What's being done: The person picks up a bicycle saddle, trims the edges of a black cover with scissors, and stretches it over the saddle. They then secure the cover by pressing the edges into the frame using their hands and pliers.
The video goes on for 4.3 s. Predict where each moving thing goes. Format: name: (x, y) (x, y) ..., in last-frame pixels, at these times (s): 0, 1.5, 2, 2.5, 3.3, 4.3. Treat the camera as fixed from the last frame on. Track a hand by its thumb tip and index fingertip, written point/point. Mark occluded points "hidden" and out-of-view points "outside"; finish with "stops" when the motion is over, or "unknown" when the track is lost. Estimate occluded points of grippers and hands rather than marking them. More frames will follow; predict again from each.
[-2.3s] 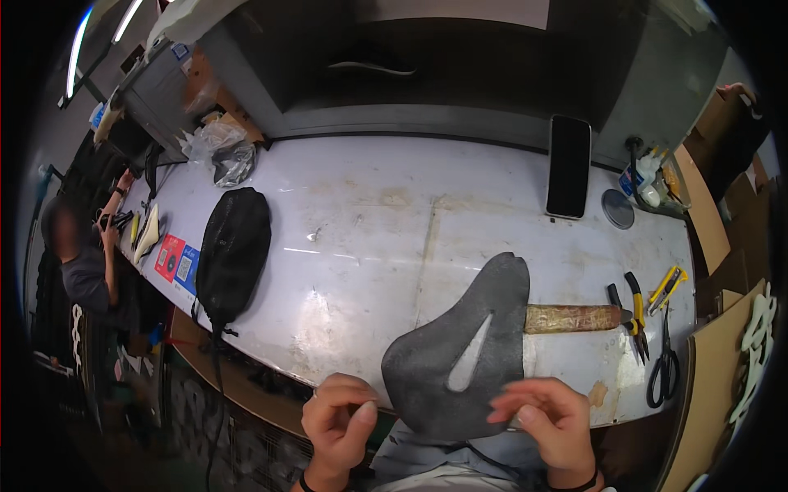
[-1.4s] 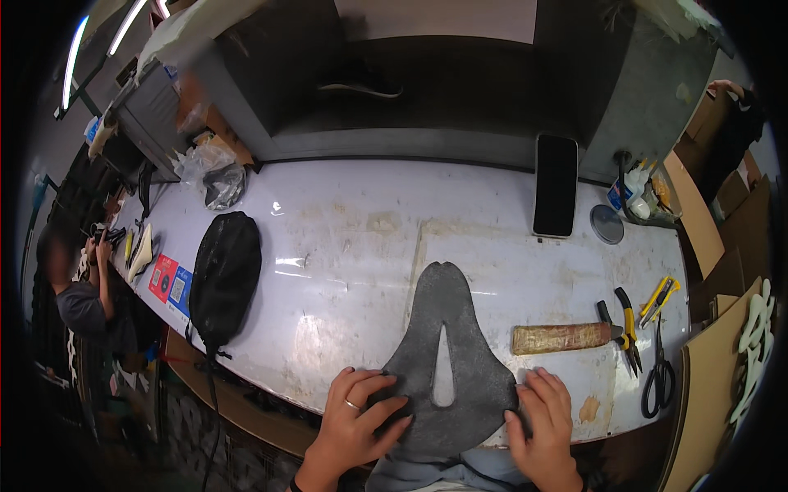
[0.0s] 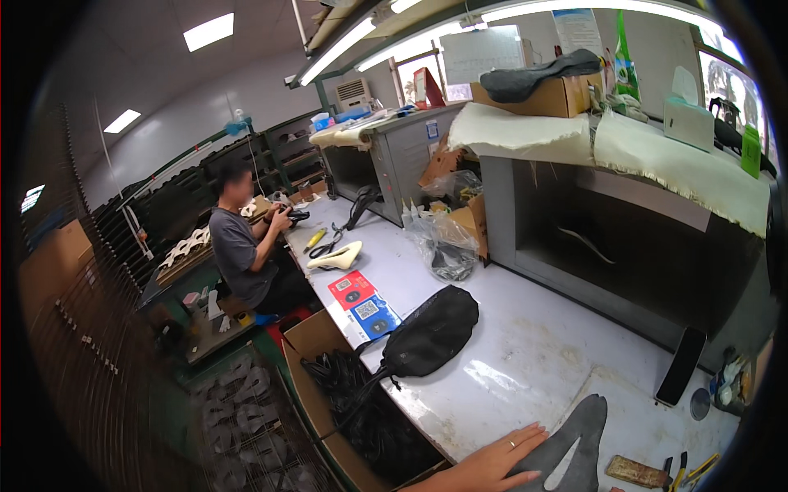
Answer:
black saddle cover: (569, 455) hidden hidden (584, 437) stops
white foam bicycle saddle with black underside: hidden hidden hidden hidden (588, 486) outside

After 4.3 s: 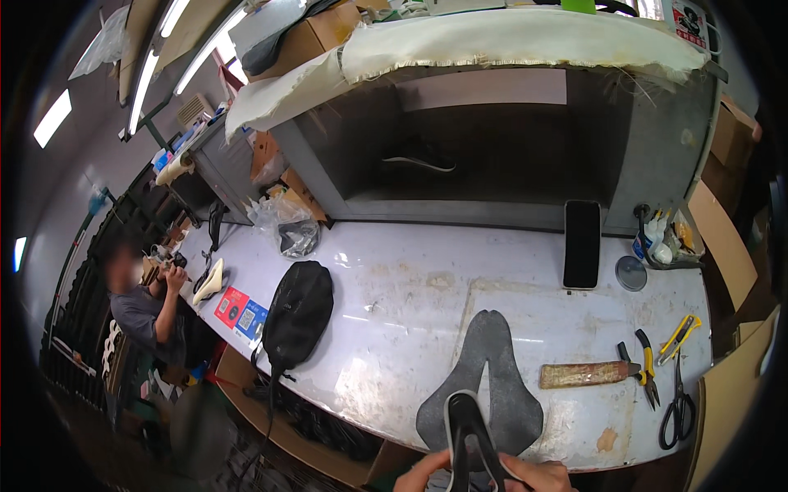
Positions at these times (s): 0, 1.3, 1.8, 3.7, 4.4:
white foam bicycle saddle with black underside: (470, 453) (452, 477) (438, 460) (364, 469) outside
black scissors: (678, 406) (678, 406) (678, 406) outside outside
left hand: outside/(447, 446) (441, 453)/(447, 405) (416, 452)/(433, 407) (333, 462)/(350, 426) outside/(321, 454)
right hand: (507, 476)/(504, 452) outside/(487, 484) (490, 481)/(504, 443) outside/(550, 479) outside

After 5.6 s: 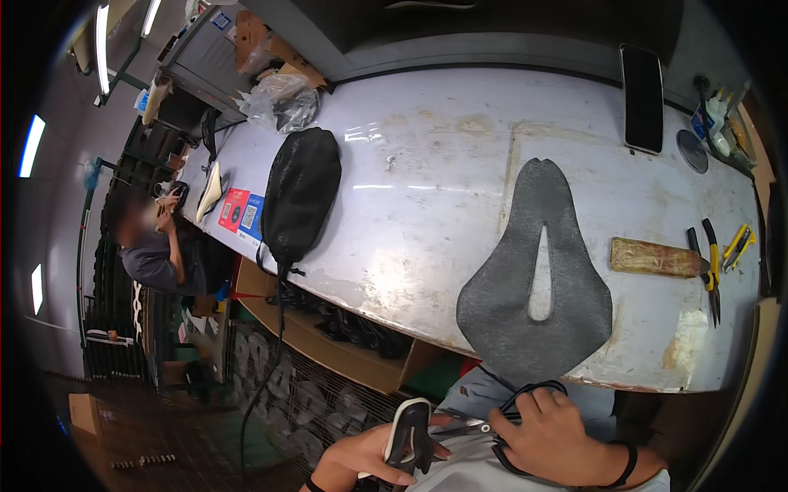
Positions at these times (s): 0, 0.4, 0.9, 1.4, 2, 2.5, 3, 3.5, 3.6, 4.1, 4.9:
white foam bicycle saddle with black underside: (410, 443) (421, 436) (396, 417) (391, 406) (363, 406) (366, 408) (365, 399) (342, 402) (343, 402) (369, 414) (489, 404)
black scissors: (490, 428) (500, 427) (515, 435) (507, 445) (477, 445) (474, 445) (481, 447) (496, 447) (498, 449) (590, 434) (723, 308)
left hand: (413, 468)/(442, 420) (427, 469)/(455, 418) (395, 434)/(428, 384) (356, 398)/(387, 361) (381, 404)/(363, 384) (390, 406)/(363, 385) (363, 396)/(357, 376) (278, 385)/(307, 344) (284, 388)/(312, 345) (306, 388)/(364, 382) (466, 371)/(534, 398)
right hand: (502, 444)/(498, 420) (511, 442)/(503, 418) (523, 455)/(522, 426) (518, 455)/(515, 428) (487, 458)/(493, 428) (483, 458)/(488, 431) (483, 456)/(491, 436) (476, 468)/(480, 448) (482, 469)/(483, 449) (572, 429)/(584, 390) (628, 373)/(635, 341)

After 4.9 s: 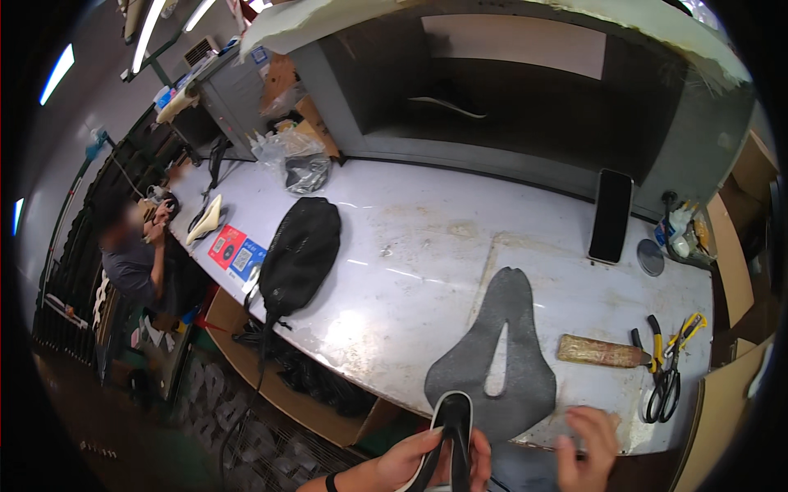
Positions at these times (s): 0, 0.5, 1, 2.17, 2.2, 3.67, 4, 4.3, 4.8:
black saddle cover: (496, 360) (496, 360) (496, 360) (481, 347) (481, 346) (493, 331) (488, 334) (472, 338) (472, 361)
white foam bicycle saddle with black underside: (448, 453) (469, 474) (468, 468) (507, 357) (507, 355) (502, 350) (499, 353) stops
left hand: (432, 425)/(486, 451) (473, 454)/outside (461, 435)/(493, 473) (472, 345)/(487, 312) (473, 345)/(489, 313) (478, 354)/(487, 325) (474, 352)/(485, 324) (428, 451)/(440, 437) (478, 466)/(491, 449)
right hand: (567, 435)/(573, 411) (506, 454)/(493, 431) (498, 456)/(497, 418) (520, 405)/(542, 351) (519, 403)/(540, 349) (505, 402)/(525, 354) (504, 403)/(523, 353) (507, 397)/(521, 341) (506, 394)/(525, 339)

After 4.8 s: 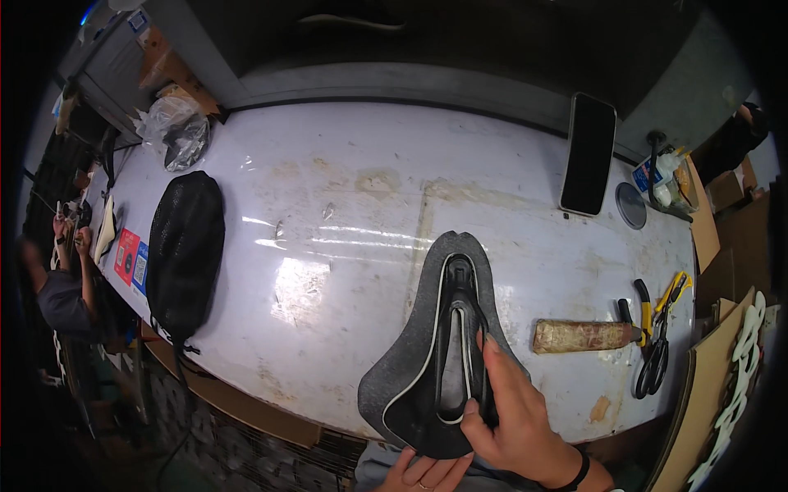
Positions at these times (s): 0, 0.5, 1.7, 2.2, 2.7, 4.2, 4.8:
black saddle cover: (422, 348) (422, 344) (413, 349) (435, 303) (455, 436) (472, 457) (472, 455)
white foam bicycle saddle with black underside: (452, 359) (453, 356) (446, 356) (457, 350) (406, 418) (470, 474) (474, 472)
left hand: (457, 468)/(467, 453) (456, 466)/(470, 452) (425, 458)/(421, 441) (453, 390)/(437, 325) (402, 425)/(370, 355) (491, 437)/(491, 402) (491, 436)/(482, 413)
right hand: (474, 405)/(492, 341) (475, 402)/(491, 337) (476, 396)/(488, 336) (478, 396)/(487, 341) (545, 428)/(581, 350) (483, 395)/(481, 382) (483, 372)/(474, 369)

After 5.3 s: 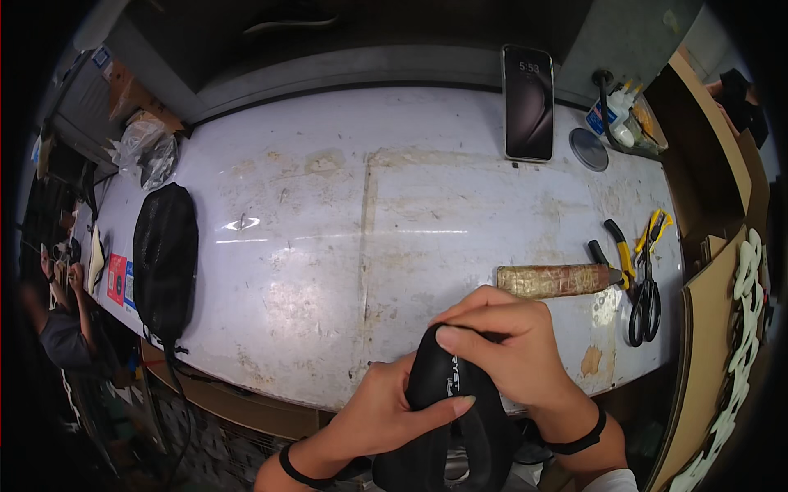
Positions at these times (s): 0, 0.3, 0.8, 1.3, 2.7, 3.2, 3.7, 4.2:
black saddle cover: (449, 424) (451, 421) (449, 420) (448, 429) (405, 385) (431, 381) (463, 344) (460, 339)
white foam bicycle saddle with black underside: (454, 440) (456, 439) (453, 441) (452, 446) (406, 395) (430, 397) (463, 360) (460, 355)
left hand: (468, 400)/(457, 377) (466, 400)/(455, 378) (463, 399)/(453, 380) (468, 396)/(458, 375) (346, 336)/(341, 314) (355, 437)/(329, 391) (475, 455)/(490, 389) (480, 452)/(485, 362)
right hand: (442, 337)/(437, 328) (442, 332)/(434, 324) (437, 328)/(432, 323) (444, 336)/(437, 328) (537, 333)/(539, 256) (526, 344)/(518, 294) (532, 319)/(524, 277) (521, 303)/(506, 271)

